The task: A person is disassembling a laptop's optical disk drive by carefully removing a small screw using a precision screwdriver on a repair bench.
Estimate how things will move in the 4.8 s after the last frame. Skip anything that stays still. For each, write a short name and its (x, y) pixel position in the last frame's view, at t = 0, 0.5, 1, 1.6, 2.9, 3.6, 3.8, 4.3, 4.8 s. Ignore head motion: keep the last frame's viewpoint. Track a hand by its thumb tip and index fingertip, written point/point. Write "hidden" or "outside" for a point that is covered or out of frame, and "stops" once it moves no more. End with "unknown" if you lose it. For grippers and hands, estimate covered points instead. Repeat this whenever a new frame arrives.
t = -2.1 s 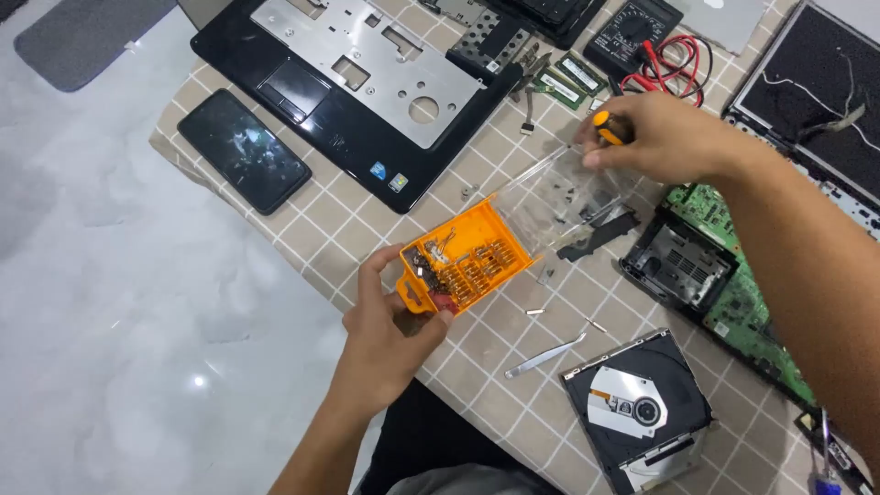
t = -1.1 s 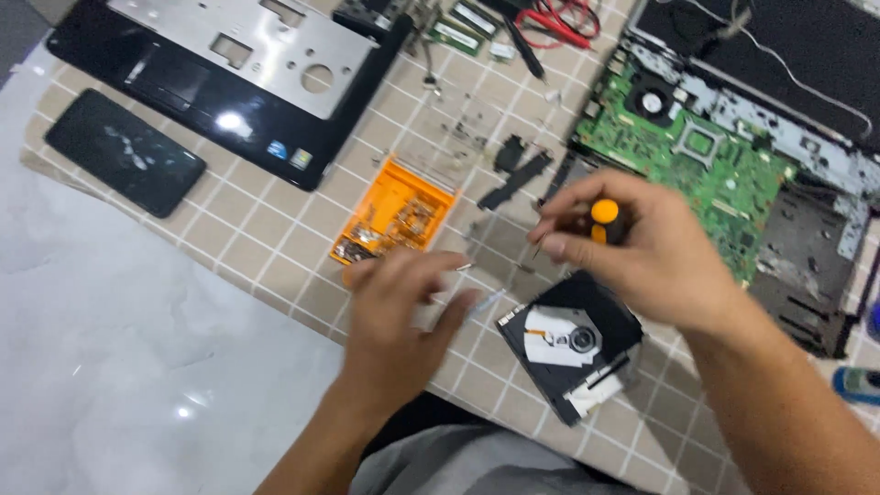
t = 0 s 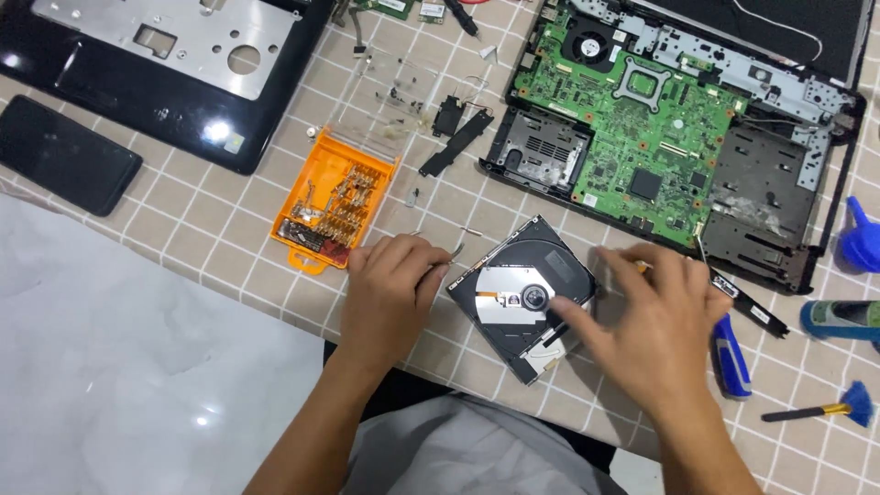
orange and black precision screwdriver: (642, 271) (676, 328) (676, 328) (676, 328) (676, 328) (676, 328) (676, 328) (677, 303) (742, 323)
laptop optical disk drive: (527, 298) (522, 300) (536, 314) (543, 335) (639, 420) (544, 382) (542, 372) (562, 382) (562, 382)
left hand: (443, 267)/(448, 259) (437, 274)/(438, 270) (434, 278)/(433, 275) (438, 295)/(430, 290) (455, 311)/(458, 289) (440, 304)/(446, 290) (448, 298)/(452, 283) (451, 293)/(442, 284) (459, 290)/(460, 284)
right hand: (555, 307)/(598, 252) (519, 299)/(567, 249) (556, 289)/(560, 275) (528, 370)/(526, 370) (648, 403)/(674, 407) (551, 299)/(566, 270) (558, 285)/(572, 262) (672, 300)/(694, 276) (723, 329)/(739, 299)

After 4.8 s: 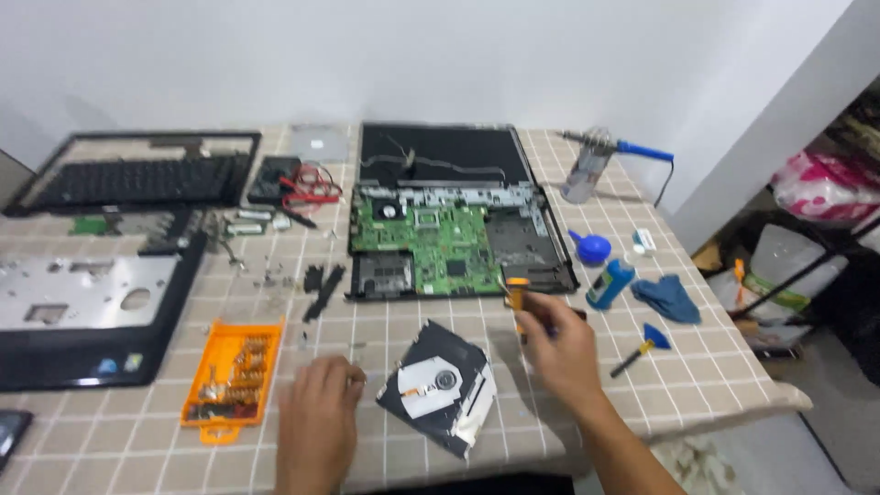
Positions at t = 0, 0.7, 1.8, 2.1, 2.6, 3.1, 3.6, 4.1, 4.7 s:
orange and black precision screwdriver: (518, 302) (558, 326) (529, 333) (520, 308) (513, 323) (517, 346) (523, 389) (516, 383) (510, 383)
left hand: (358, 386)/(358, 383) (411, 349)/(381, 325) (493, 346)/(474, 300) (345, 335)/(356, 322) (389, 367)/(395, 353) (389, 358)/(395, 352) (433, 386)/(439, 386) (432, 384)/(441, 383) (434, 378)/(442, 379)
right hand: (520, 315)/(520, 296) (562, 333)/(577, 317) (547, 332)/(532, 329) (547, 307)/(525, 308) (541, 322)/(519, 323) (536, 340)/(538, 332) (542, 409)/(561, 369) (536, 398)/(556, 357) (521, 401)/(551, 360)

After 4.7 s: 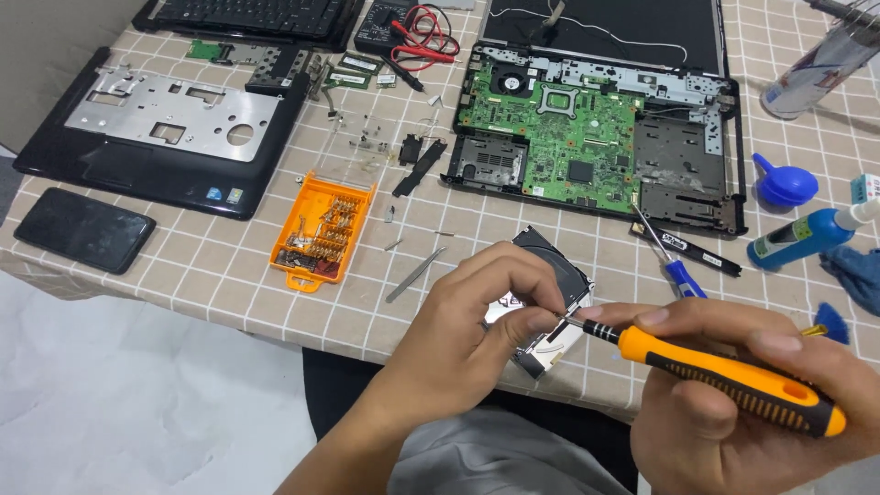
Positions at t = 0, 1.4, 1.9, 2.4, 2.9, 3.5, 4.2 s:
orange and black precision screwdriver: (718, 374) (719, 348) (708, 348) (709, 347) (728, 252) (650, 229) (559, 224)
left hand: (551, 308)/(557, 309) (559, 314)/(560, 290) (554, 311)/(552, 305) (561, 313)/(560, 297) (524, 281)/(516, 228) (455, 275)/(449, 254) (468, 281)/(460, 264)
right hand: (707, 395)/(782, 348) (714, 376)/(776, 325) (707, 376)/(764, 323) (706, 376)/(765, 321) (741, 247)/(760, 233) (665, 217)/(670, 217) (557, 229)/(577, 209)

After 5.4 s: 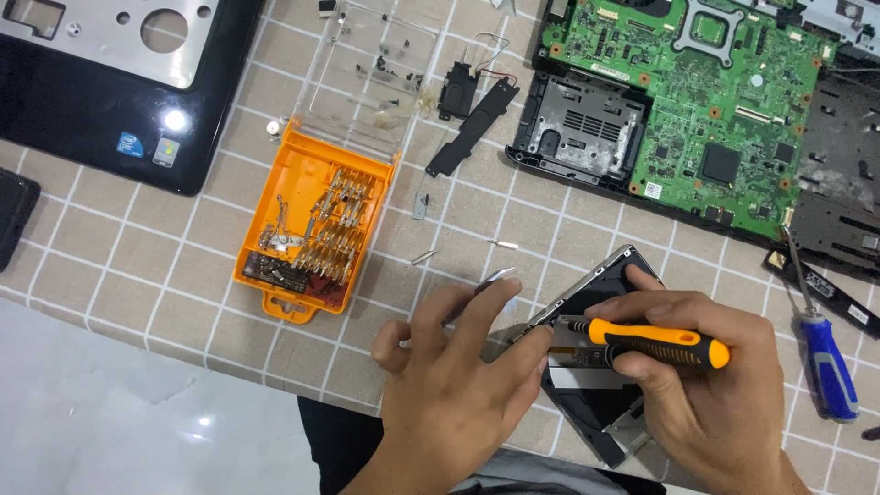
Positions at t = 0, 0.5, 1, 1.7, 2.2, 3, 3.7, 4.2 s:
orange and black precision screwdriver: (652, 341) (647, 342) (644, 343) (649, 329) (647, 324) (636, 321) (651, 323) (649, 328)
right hand: (617, 352)/(629, 334) (617, 361)/(638, 322) (620, 363)/(645, 318) (624, 342)/(649, 301) (619, 331)/(622, 303) (612, 333)/(633, 287) (627, 336)/(659, 288) (623, 339)/(662, 300)

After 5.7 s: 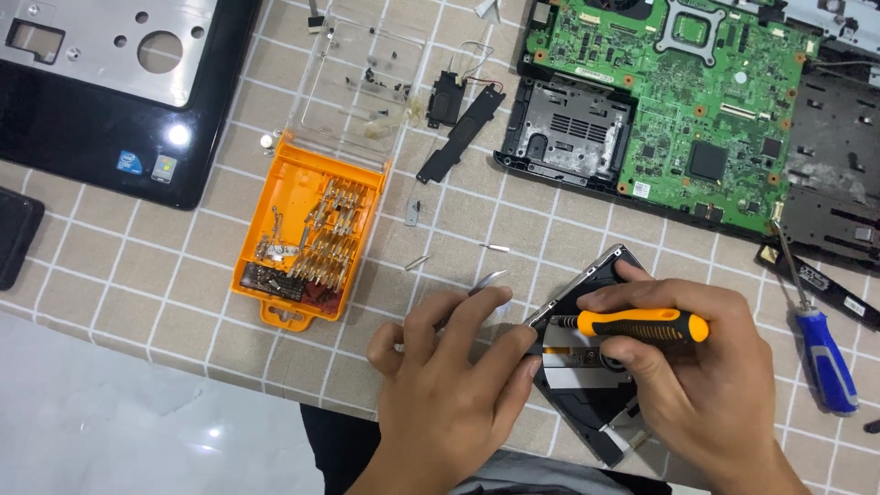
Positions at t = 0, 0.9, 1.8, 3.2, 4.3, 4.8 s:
orange and black precision screwdriver: (637, 325) (630, 326) (619, 315) (627, 324) stops
right hand: (613, 337)/(646, 296) (607, 343)/(632, 289) (588, 335)/(611, 280) (604, 344)/(629, 279) (613, 345)/(637, 279) (604, 345)/(633, 282)

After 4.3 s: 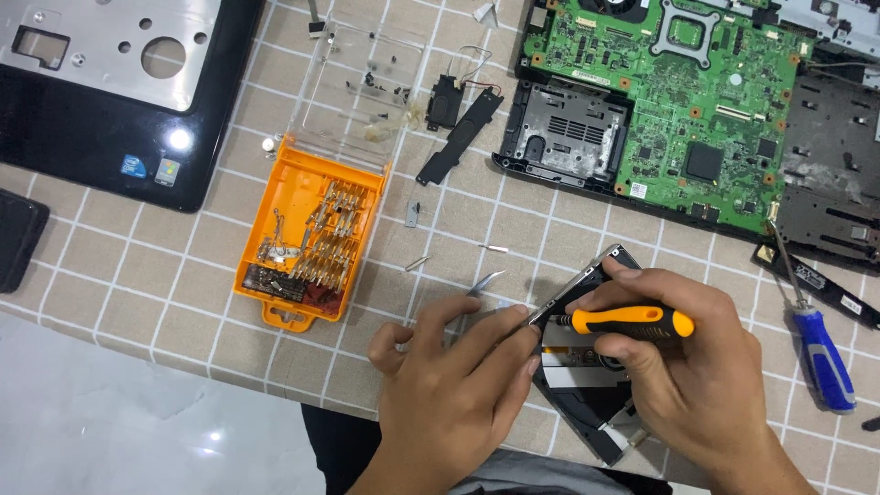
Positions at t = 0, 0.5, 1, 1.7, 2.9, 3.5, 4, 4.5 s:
right hand: (609, 343)/(632, 278) (600, 343)/(628, 281) (600, 343)/(631, 281) (596, 347)/(623, 280) (594, 345)/(609, 283) (596, 347)/(619, 280) (595, 345)/(617, 278) (600, 342)/(632, 279)

